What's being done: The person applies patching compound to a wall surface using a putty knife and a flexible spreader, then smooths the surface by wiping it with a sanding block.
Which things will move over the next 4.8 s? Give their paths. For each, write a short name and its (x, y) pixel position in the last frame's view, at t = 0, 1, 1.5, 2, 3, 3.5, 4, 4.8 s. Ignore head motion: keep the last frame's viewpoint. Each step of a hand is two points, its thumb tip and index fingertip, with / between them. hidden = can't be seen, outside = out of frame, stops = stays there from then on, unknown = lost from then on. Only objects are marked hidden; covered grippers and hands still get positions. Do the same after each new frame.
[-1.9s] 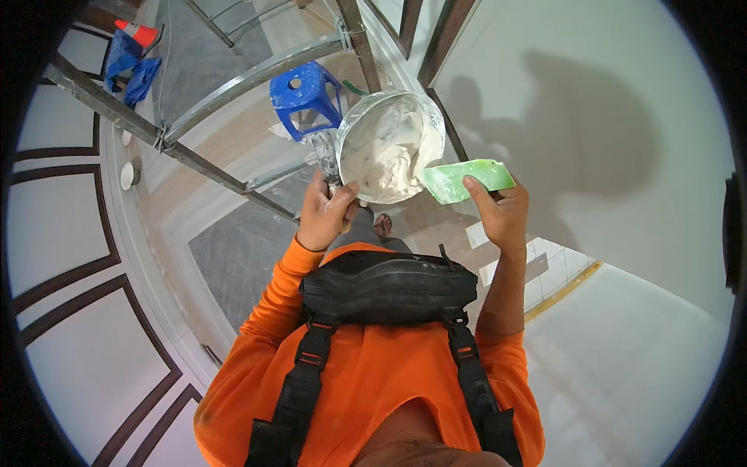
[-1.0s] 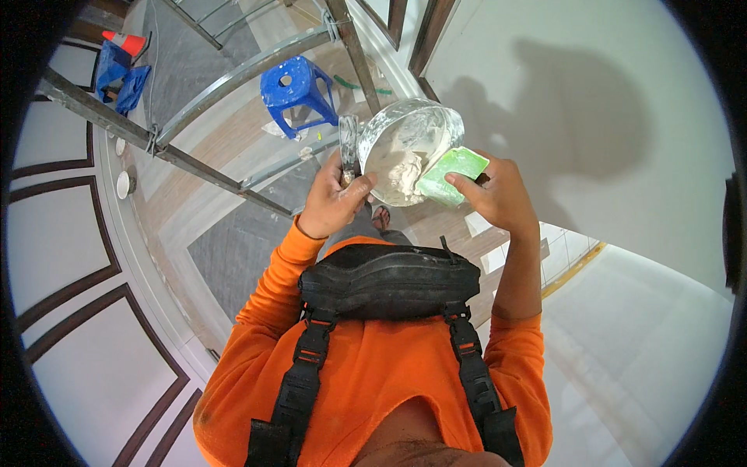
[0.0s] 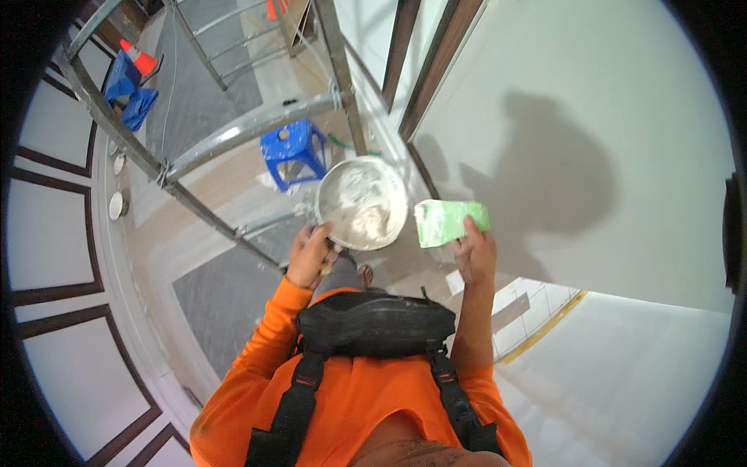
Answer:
white bowl of patching compound: (362, 203) (241, 59) (258, 51) stops
green flexible spreader: (451, 222) (473, 137) (500, 86) outside outside outside outside outside
wooden-handled metal putty knife: (320, 233) (224, 113) (240, 100) stops
left hand: (328, 223)/(333, 223) (214, 93)/(228, 86) (233, 82)/(246, 77) stops
right hand: (470, 217)/(469, 207) (493, 150)/(469, 127) (532, 91)/(501, 68) (527, 13)/outside outside (514, 1)/outside (508, 17)/outside (505, 20)/outside

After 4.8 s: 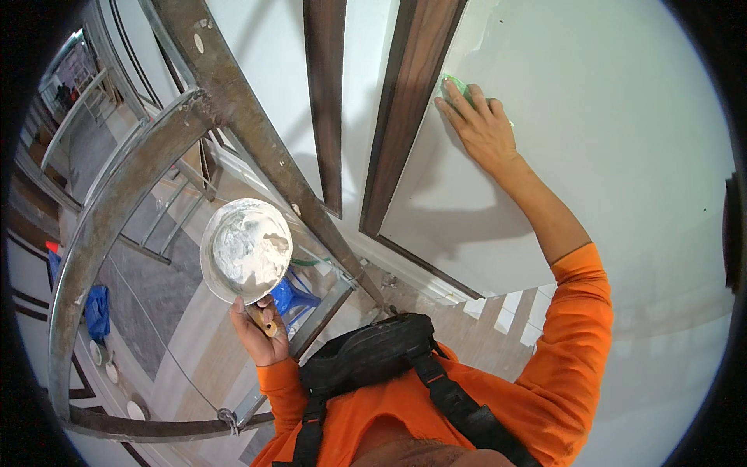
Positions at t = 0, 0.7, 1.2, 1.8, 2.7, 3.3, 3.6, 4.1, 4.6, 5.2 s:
green flexible spreader: (453, 89) (450, 103) (446, 99) (443, 111) (438, 111) (437, 134) (432, 125) (432, 117) (442, 112) (438, 103)
right hand: (461, 118)/(445, 97) (464, 128)/(451, 110) (450, 127)/(443, 110) (455, 136)/(443, 119) (439, 137)/(435, 120) (446, 157)/(438, 139) (444, 149)/(435, 133) (441, 141)/(433, 128) (452, 133)/(444, 118) (447, 128)/(436, 110)

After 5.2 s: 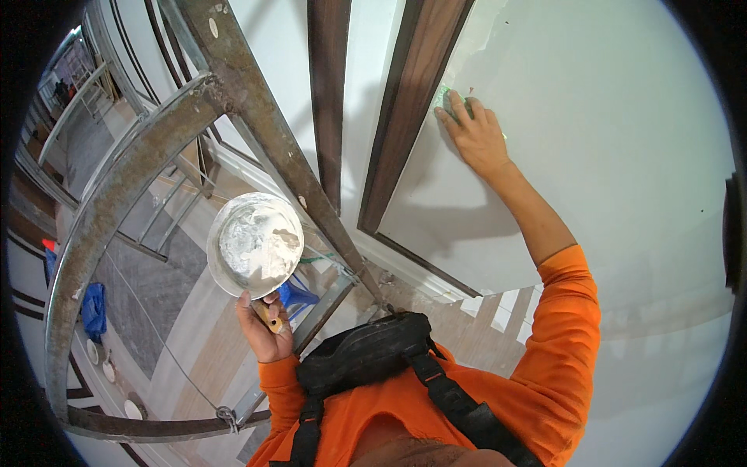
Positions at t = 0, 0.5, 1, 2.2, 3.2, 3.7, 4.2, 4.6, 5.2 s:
green flexible spreader: (447, 102) (446, 113) (444, 110) (440, 114) (453, 110) (451, 94) (464, 183) (464, 223) (476, 103)
right hand: (455, 126)/(445, 108) (454, 139)/(450, 126) (452, 130)/(446, 115) (447, 138)/(441, 125) (459, 132)/(455, 119) (455, 119)/(452, 104) (463, 195)/(457, 183) (473, 216)/(460, 203) (486, 119)/(486, 101)

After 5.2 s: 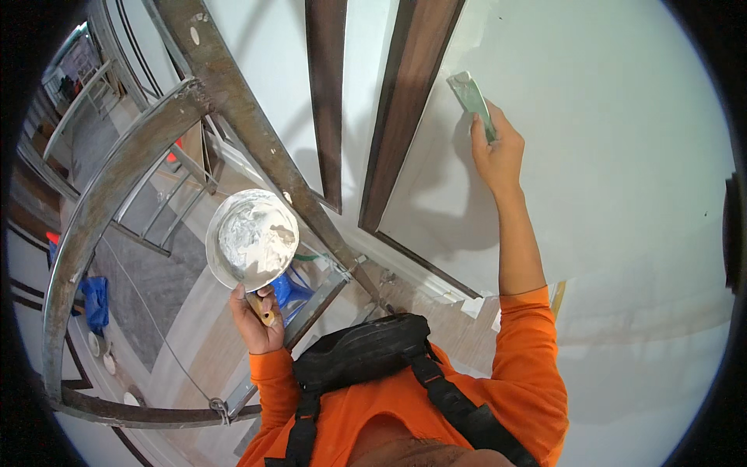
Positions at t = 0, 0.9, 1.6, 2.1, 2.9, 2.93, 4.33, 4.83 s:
green flexible spreader: (472, 102) (480, 75) (469, 82) (451, 116) (459, 98) (457, 101) (450, 120) (444, 133)
right hand: (481, 118)/(481, 100) (489, 92)/(485, 72) (480, 96)/(471, 75) (463, 129)/(455, 110) (472, 114)/(465, 94) (473, 115)/(465, 96) (461, 134)/(453, 116) (453, 146)/(449, 131)

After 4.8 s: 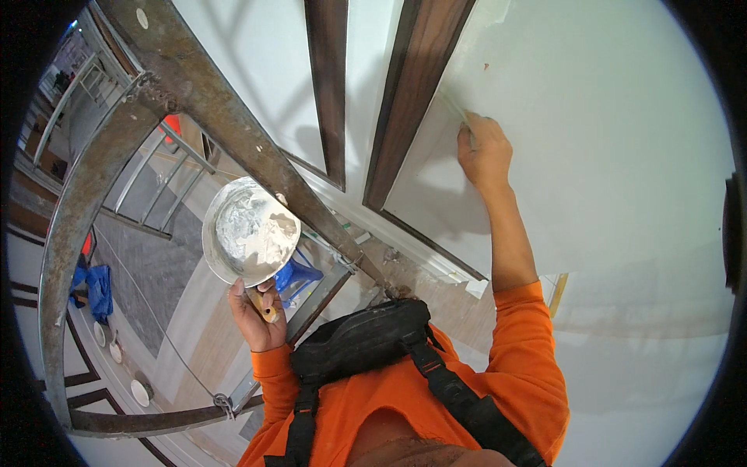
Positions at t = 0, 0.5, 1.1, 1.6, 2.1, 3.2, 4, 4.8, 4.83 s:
white bowl of patching compound: (251, 232) (250, 231) (250, 231) (251, 230) (240, 235) (229, 222) (288, 245) (290, 239) (291, 239)
green flexible spreader: (458, 113) (447, 119) (478, 78) (444, 131) (432, 255) (505, 262) (494, 209) (468, 221) (465, 222)
wooden-handled metal putty knife: (259, 301) (259, 301) (260, 300) (260, 301) (260, 300) (259, 290) (293, 340) (304, 336) (307, 336)
left hand: (237, 281)/(247, 262) (237, 281)/(248, 261) (239, 282)/(246, 262) (238, 282)/(247, 263) (233, 282)/(242, 267) (228, 274)/(236, 263) (259, 309)/(275, 291) (273, 313)/(289, 293) (278, 314)/(291, 294)
right hand: (468, 128)/(464, 112) (462, 136)/(458, 119) (491, 98)/(486, 63) (451, 157)/(447, 128) (433, 256)/(433, 250) (514, 266)/(512, 265) (506, 231)/(507, 214) (497, 217)/(457, 206) (492, 220)/(453, 209)

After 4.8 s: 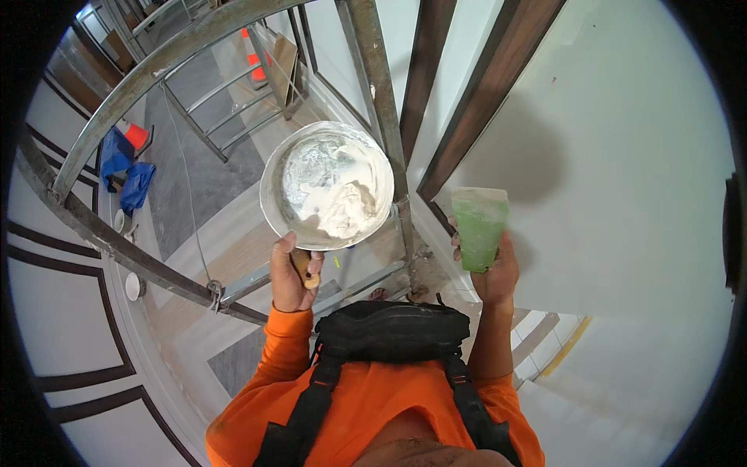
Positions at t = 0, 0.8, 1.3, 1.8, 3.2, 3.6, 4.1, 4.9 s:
white bowl of patching compound: (327, 186) (393, 295) (332, 248) (311, 210) (341, 247) stops
green flexible spreader: (480, 226) (481, 284) (466, 329) (438, 352) (452, 308) (427, 319) (487, 305) (480, 314)
wooden-handled metal putty knife: (303, 265) (368, 337) (326, 281) (313, 240) (426, 314) (432, 316) (439, 320) (440, 323)
left hand: (287, 236)/(307, 227) (360, 318)/(370, 314) (319, 265)/(324, 268) (305, 227)/(309, 228) (428, 313)/(430, 297) (435, 315)/(440, 306) (431, 330)/(436, 308) (433, 332)/(440, 310)
right hand: (504, 233)/(475, 212) (481, 286)/(474, 278) (463, 326)/(459, 326) (436, 351)/(433, 353) (474, 301)/(448, 300) (448, 317)/(444, 317) (493, 311)/(492, 290) (486, 321)/(483, 299)

